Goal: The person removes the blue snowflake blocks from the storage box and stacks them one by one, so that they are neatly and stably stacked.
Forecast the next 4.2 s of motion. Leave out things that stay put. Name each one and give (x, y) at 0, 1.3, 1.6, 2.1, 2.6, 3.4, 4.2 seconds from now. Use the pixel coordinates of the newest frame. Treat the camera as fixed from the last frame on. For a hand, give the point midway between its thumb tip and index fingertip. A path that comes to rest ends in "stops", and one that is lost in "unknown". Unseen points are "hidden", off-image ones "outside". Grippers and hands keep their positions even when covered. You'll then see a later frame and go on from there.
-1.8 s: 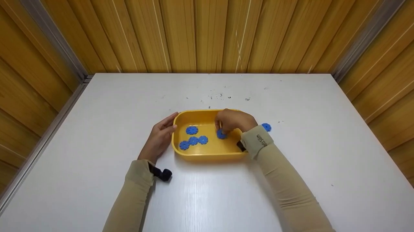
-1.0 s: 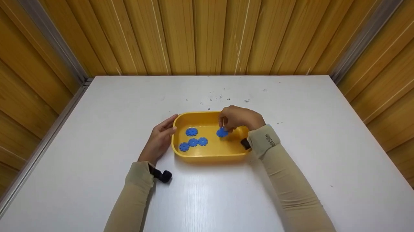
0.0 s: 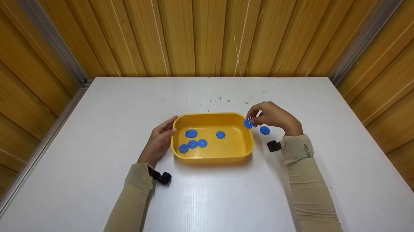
blue snowflake block: (248, 124) (265, 128) stops
right hand: (253, 124) (271, 127) (271, 129) (271, 129) (270, 129) (270, 127) (262, 119)

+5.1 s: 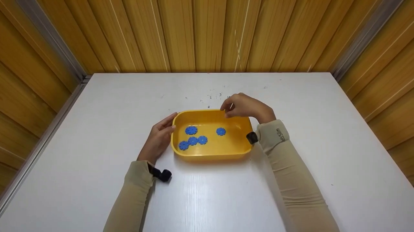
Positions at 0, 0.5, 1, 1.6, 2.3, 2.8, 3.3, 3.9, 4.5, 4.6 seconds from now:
blue snowflake block: (221, 131) (221, 131) (220, 132) (219, 135) (219, 136) (219, 134) (222, 128) (227, 124) (240, 119) (242, 119)
right hand: (227, 117) (220, 128) (223, 134) (221, 138) (222, 137) (222, 134) (224, 129) (230, 123) (244, 118) (246, 118)

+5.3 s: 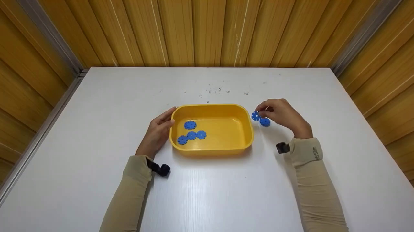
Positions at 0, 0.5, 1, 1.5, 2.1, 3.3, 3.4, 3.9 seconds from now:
blue snowflake block: (256, 116) (264, 118) stops
right hand: (262, 115) (269, 117) (271, 118) (271, 119) (271, 120) (269, 117) (268, 117) (261, 111)

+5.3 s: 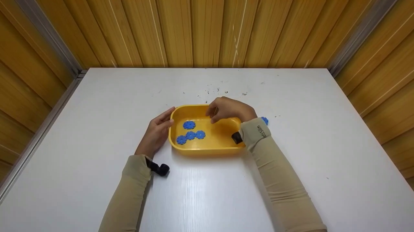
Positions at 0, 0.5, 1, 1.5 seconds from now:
right hand: (213, 122) (206, 131) (203, 136) (204, 136)

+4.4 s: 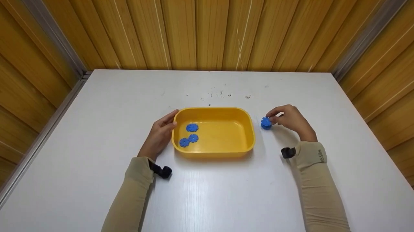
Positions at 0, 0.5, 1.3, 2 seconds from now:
right hand: (272, 120) (273, 123) (272, 119) (253, 112)

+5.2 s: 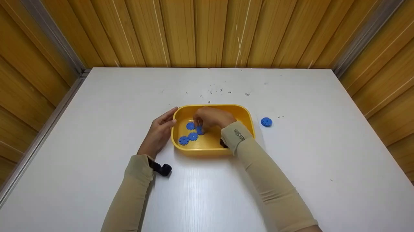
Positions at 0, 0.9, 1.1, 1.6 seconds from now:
blue snowflake block: (200, 130) (212, 128) (216, 126) (227, 121)
right hand: (203, 132) (214, 129) (218, 127) (229, 121)

